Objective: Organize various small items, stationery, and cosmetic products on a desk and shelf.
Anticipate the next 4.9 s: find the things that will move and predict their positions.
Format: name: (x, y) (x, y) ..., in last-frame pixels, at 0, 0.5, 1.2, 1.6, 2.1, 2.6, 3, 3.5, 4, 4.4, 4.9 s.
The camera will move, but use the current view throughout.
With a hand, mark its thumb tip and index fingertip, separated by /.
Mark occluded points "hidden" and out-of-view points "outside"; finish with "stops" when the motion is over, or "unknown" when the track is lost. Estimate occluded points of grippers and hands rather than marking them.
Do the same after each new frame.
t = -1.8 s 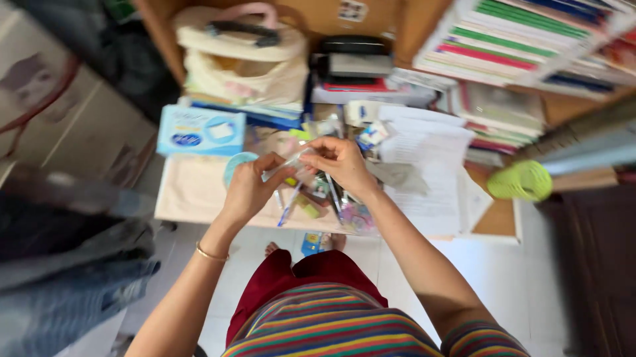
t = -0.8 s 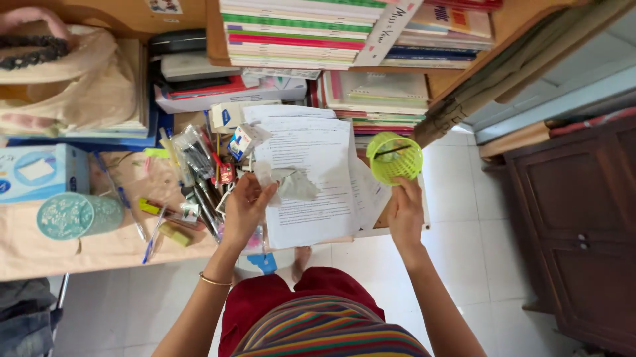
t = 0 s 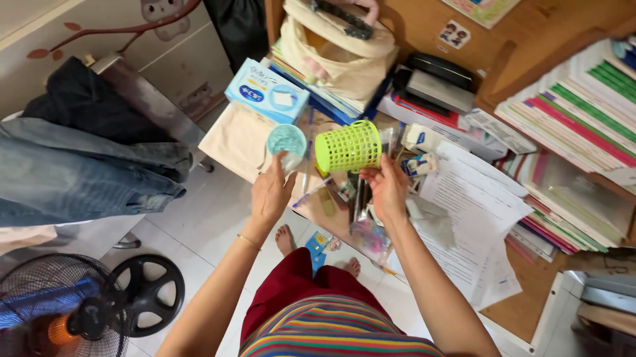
lime green mesh pen cup: (348, 147) (348, 134) (349, 128) (291, 155) (283, 148) (294, 150) (296, 153) (288, 153) stops
small translucent plastic case: (290, 162) (268, 156) (272, 162) (245, 153) (257, 164) (271, 161) (284, 155) (289, 156) stops
left hand: (291, 172)/(280, 156) (263, 163)/(262, 148) (268, 176)/(267, 145) (236, 159)/(233, 151) (267, 173)/(250, 160) (267, 172)/(269, 164) (275, 158)/(280, 152) (313, 158)/(317, 147) (341, 194)/(348, 191) (347, 158)/(355, 156) (356, 149)/(377, 155)
right hand: (385, 157)/(378, 160) (359, 158)/(353, 154) (356, 160)/(362, 156) (300, 185)/(299, 179) (278, 177)/(290, 150) (299, 184)/(301, 162) (298, 178)/(297, 170) (379, 127)/(382, 127) (374, 126)/(385, 127) (412, 115)/(411, 118) (397, 120)/(403, 130)

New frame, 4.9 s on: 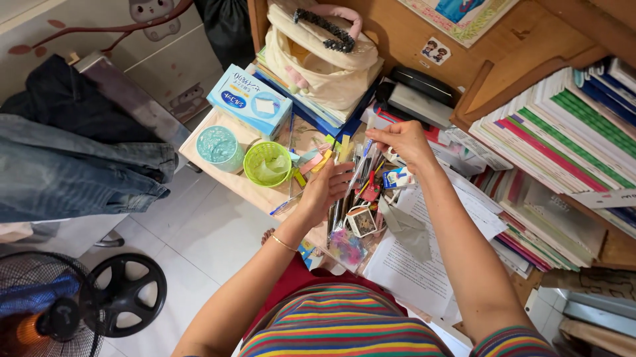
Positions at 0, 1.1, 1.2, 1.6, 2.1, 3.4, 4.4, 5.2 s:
blue-capped clear pen / bunch of pens: (362, 162) (270, 176) (269, 171) (311, 161) (313, 157) (318, 172) (357, 158) (309, 154)
blue-capped clear pen: (292, 131) (305, 125) (310, 124) (322, 155) (320, 155) (324, 172) (363, 157) hidden
left hand: (330, 160)/(352, 166) (268, 161)/(283, 153) (268, 160)/(282, 151) (309, 148)/(326, 145) (309, 144)/(321, 132) (321, 169)/(330, 162) (360, 157)/(372, 150) (317, 152)/(327, 145)
right hand: (369, 133)/(377, 143) (298, 135)/(307, 145) (309, 131)/(315, 133) (331, 155)/(331, 161) (377, 148)/(388, 146) (373, 154)/(379, 161) (374, 152)/(374, 157) (368, 145)/(365, 132)

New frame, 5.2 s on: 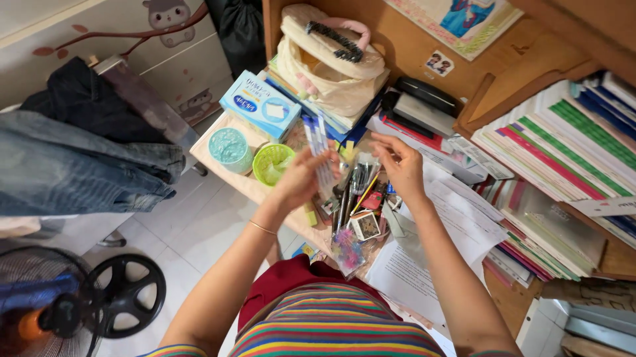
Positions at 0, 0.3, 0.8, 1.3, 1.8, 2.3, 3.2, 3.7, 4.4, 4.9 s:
blue-capped clear pen / bunch of pens: (320, 154) (275, 158) (279, 180) (341, 162) (277, 131) (279, 135) (344, 156) (309, 148) (307, 182) (325, 197)
blue-capped clear pen: hidden (294, 205) (323, 180) (359, 150) hidden hidden hidden hidden hidden hidden
left hand: (328, 152)/(337, 146) (279, 154)/(285, 145) (285, 178)/(287, 162) (346, 157)/(356, 148) (281, 123)/(284, 112) (259, 116)/(291, 113) (340, 140)/(360, 138) (319, 126)/(313, 141) (322, 167)/(319, 174) (340, 202)/(341, 198)
right hand: (378, 148)/(374, 136) (319, 190)/(316, 186) (345, 178)/(344, 176) (365, 174)/(361, 170) (317, 168)/(313, 168) (309, 181)/(310, 176) (358, 169)/(355, 156) (395, 194)/(396, 195) (379, 172)/(379, 176) (396, 221)/(395, 212)

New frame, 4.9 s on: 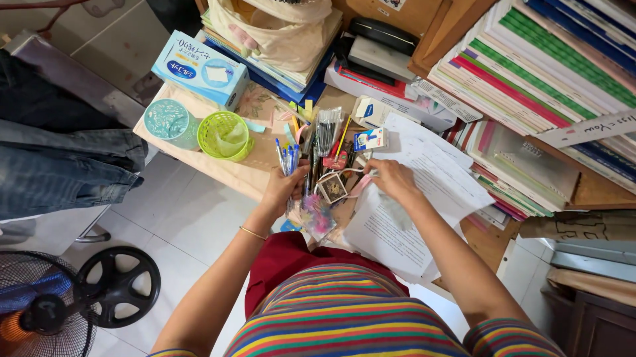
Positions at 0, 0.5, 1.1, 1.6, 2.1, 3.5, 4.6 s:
blue-capped clear pen / bunch of pens: (289, 167) (286, 169) (292, 171) (325, 163) (329, 165) (127, 98) (167, 111)
blue-capped clear pen: hidden hidden (371, 169) (386, 144) (356, 151) hidden hidden
small pink stapler: (361, 184) (374, 183) (389, 182) stops
left hand: (306, 169)/(308, 165) (305, 168)/(303, 170) (306, 162)/(305, 167) (335, 153)/(346, 147) (334, 152)/(345, 145) (149, 86)/(149, 103) (185, 136)/(140, 101)
right hand: (370, 181)/(368, 172) (359, 191)/(355, 180) (381, 172)/(378, 167) (387, 148)/(378, 144) (356, 157)/(352, 144) (226, 117)/(226, 120) (248, 98)/(247, 98)

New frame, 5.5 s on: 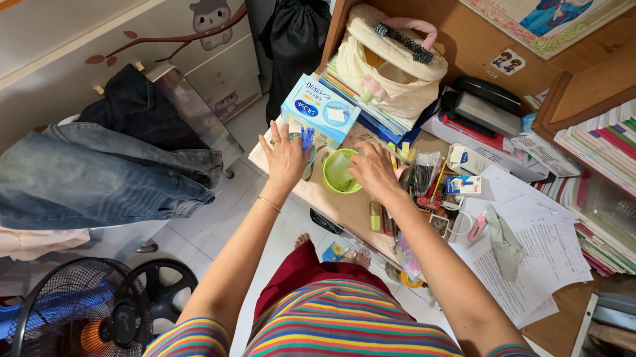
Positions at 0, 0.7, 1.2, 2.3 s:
small translucent plastic case: (342, 171) (301, 130) (295, 150) (295, 150)
blue-capped clear pen / bunch of pens: (305, 142) (251, 100) (341, 147) (337, 163)
left hand: (309, 151)/(300, 141) (262, 103)/(257, 99) (345, 155)/(344, 139) (370, 230)/(376, 223)
right hand: (351, 172)/(353, 162) (311, 140)/(315, 136) (362, 137)/(364, 129) (437, 210)/(448, 198)

